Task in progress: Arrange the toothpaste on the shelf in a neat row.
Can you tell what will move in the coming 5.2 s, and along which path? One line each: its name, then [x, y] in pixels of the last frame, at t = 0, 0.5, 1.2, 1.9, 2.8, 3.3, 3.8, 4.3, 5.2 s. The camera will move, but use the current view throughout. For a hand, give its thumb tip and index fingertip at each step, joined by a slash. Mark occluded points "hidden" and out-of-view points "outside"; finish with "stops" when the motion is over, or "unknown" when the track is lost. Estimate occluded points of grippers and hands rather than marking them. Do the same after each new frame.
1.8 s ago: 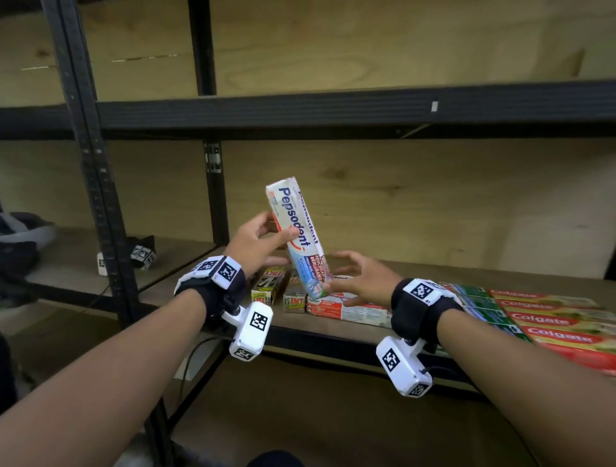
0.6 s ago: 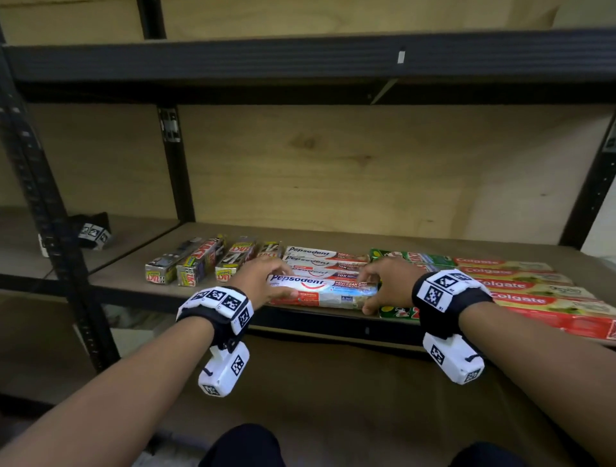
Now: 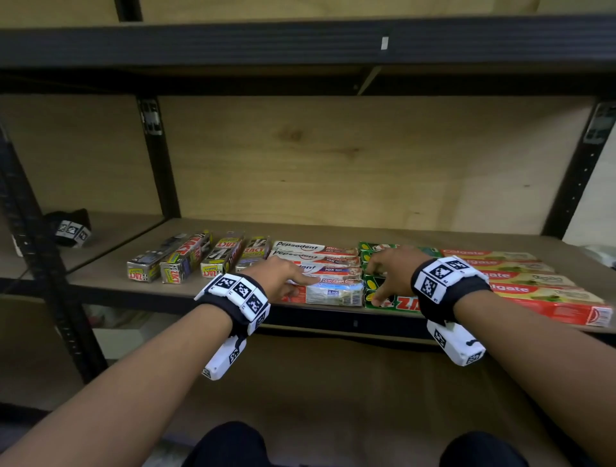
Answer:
white Pepsodent toothpaste box: [321, 292] [300, 286] [247, 265] stops
Zact Smokers toothpaste box: [253, 252] [253, 252] [232, 257] [235, 260] [239, 262] [241, 264] [238, 256] [224, 218] [232, 244]
Zact Smokers toothpaste box: [222, 255] [222, 255] [222, 255] [222, 255] [220, 254] [200, 263] [193, 265] stops
Zact Smokers toothpaste box: [187, 257] [187, 257] [188, 244] [186, 239] [181, 234] stops
left hand: [293, 287]/[320, 278] [275, 281]/[282, 265] [187, 266]/[194, 241] [185, 259]/[188, 238] [229, 253]/[224, 251] [188, 274]/[191, 263] [182, 283]/[184, 271] [178, 281]/[186, 271] [180, 278]/[191, 267]
right hand: [370, 304]/[368, 272] [343, 280]/[364, 276] [241, 252]/[248, 247] [232, 261]/[245, 259] [231, 261]/[242, 256] [233, 263]/[238, 259] [235, 260]/[249, 251] [248, 213]/[232, 211] [247, 241]/[229, 233]

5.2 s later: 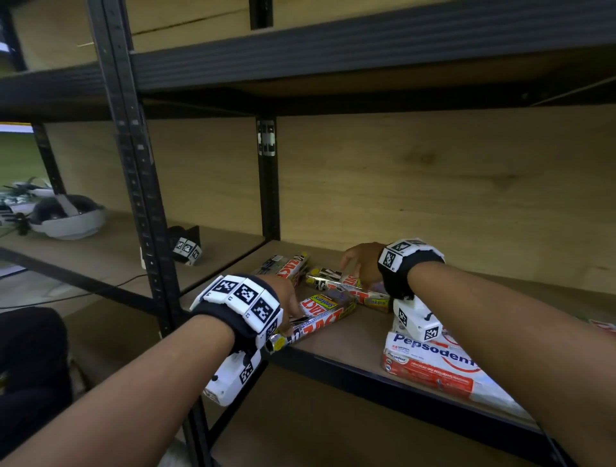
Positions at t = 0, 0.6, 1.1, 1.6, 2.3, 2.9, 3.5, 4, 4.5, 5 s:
white Pepsodent toothpaste box: [452, 372] [452, 372] [452, 372] [452, 372] [452, 372] [452, 372] [605, 459] [588, 455] [507, 457] [507, 457]
Zact Smokers toothpaste box: [348, 287] [341, 280] [341, 280] [354, 284] [342, 302] stops
Zact Smokers toothpaste box: [313, 316] [322, 305] [345, 304] [350, 309] [355, 306] [361, 308] [350, 316] stops
Zact Smokers toothpaste box: [293, 268] [293, 268] [293, 268] [293, 268] [293, 268] [293, 268] [293, 268] [293, 268] [293, 268] [281, 280]
Zact Smokers toothpaste box: [272, 265] [272, 265] [272, 265] [272, 265] [272, 265] [272, 265] [272, 265] [272, 265] [272, 265] [237, 290]
left hand: [294, 327]/[303, 312] [291, 344]/[297, 298] [300, 299]/[321, 281] [307, 298]/[320, 284] [331, 304]/[340, 279] [340, 300]/[354, 287] [457, 382]/[472, 352] [426, 363]/[432, 333] [277, 319]/[264, 281] [249, 312]/[244, 276]
right hand: [365, 285]/[342, 270] [364, 297]/[353, 274] [368, 306]/[373, 289] [366, 298]/[366, 286] [395, 293]/[375, 289] [455, 313]/[427, 301] [489, 333]/[453, 320] [475, 314]/[452, 317] [334, 287]/[326, 287] [277, 295]/[271, 269]

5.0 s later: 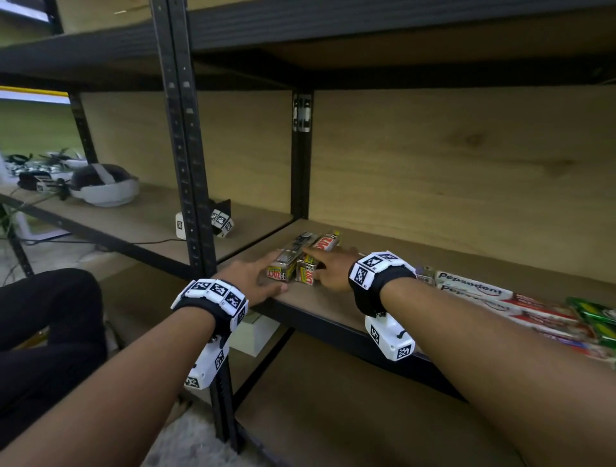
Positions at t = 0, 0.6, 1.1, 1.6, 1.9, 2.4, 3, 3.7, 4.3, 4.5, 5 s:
Zact Smokers toothpaste box: [317, 256] [317, 275] [338, 260] [390, 248] [393, 267] [385, 299] [392, 306] [398, 305] [398, 304] [402, 302] [458, 323]
Zact Smokers toothpaste box: [290, 256] [287, 257] [287, 257] [290, 244] [290, 244] [290, 244] [290, 244] [290, 244] [293, 255] [309, 239] [385, 242]
left hand: [285, 285]/[280, 250] [285, 286]/[278, 248] [291, 260]/[280, 262] [321, 251]/[328, 260] [328, 251]/[325, 242] [327, 287]/[323, 265] [332, 294]/[339, 253] [335, 291]/[346, 267] [304, 257]/[299, 246] [297, 226]/[299, 223] [322, 208]/[338, 211]
right hand: [313, 270]/[306, 245] [301, 272]/[307, 264] [343, 238]/[342, 233] [424, 253]/[400, 225] [438, 298]/[407, 254] [430, 316]/[401, 288] [420, 314]/[399, 293] [424, 310]/[404, 295] [424, 308]/[404, 294] [423, 309]/[402, 296] [423, 227]/[414, 243]

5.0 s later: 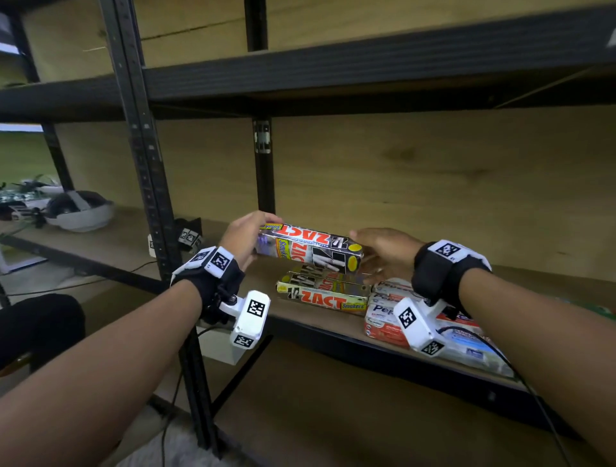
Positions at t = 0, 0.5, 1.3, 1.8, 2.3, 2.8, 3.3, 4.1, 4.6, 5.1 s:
Zact Smokers toothpaste box: [309, 247] [324, 249] [322, 241] [323, 234] [315, 271] [315, 301] [318, 308] [318, 309] [317, 306] [297, 299]
left hand: [268, 222]/[281, 224] [290, 238]/[285, 229] [309, 259]/[311, 260] [313, 258]/[313, 247] [285, 267]/[282, 237] [284, 310]/[284, 279] [282, 310]/[287, 283] [281, 308]/[290, 275] [284, 306]/[291, 276] [395, 331]/[399, 303]
right hand: [348, 233]/[346, 247] [360, 241]/[358, 253] [343, 286]/[347, 263] [337, 289]/[339, 266] [351, 293]/[348, 284] [346, 318]/[352, 293] [340, 261]/[344, 265] [339, 278]/[330, 274] [363, 292]/[353, 283] [455, 352]/[428, 308]

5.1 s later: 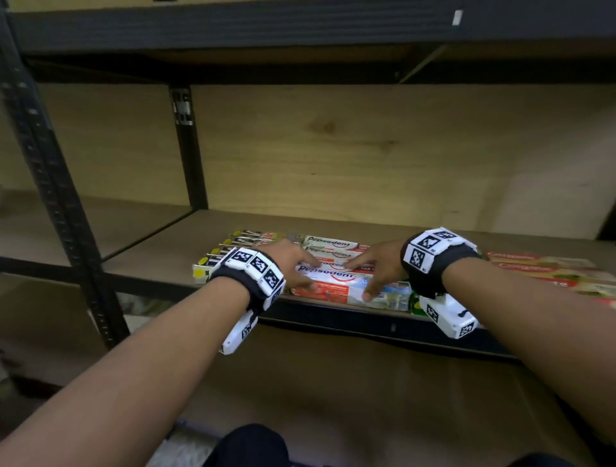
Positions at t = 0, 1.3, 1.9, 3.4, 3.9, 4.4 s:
left hand: [317, 286]/[321, 262] [379, 292]/[388, 279] [434, 303]/[410, 264] [397, 366]/[395, 375] unknown
right hand: [363, 296]/[346, 264] [459, 291]/[432, 277] [588, 323]/[570, 279] [471, 390]/[481, 394] [402, 409]/[408, 417] [395, 399]/[392, 403]

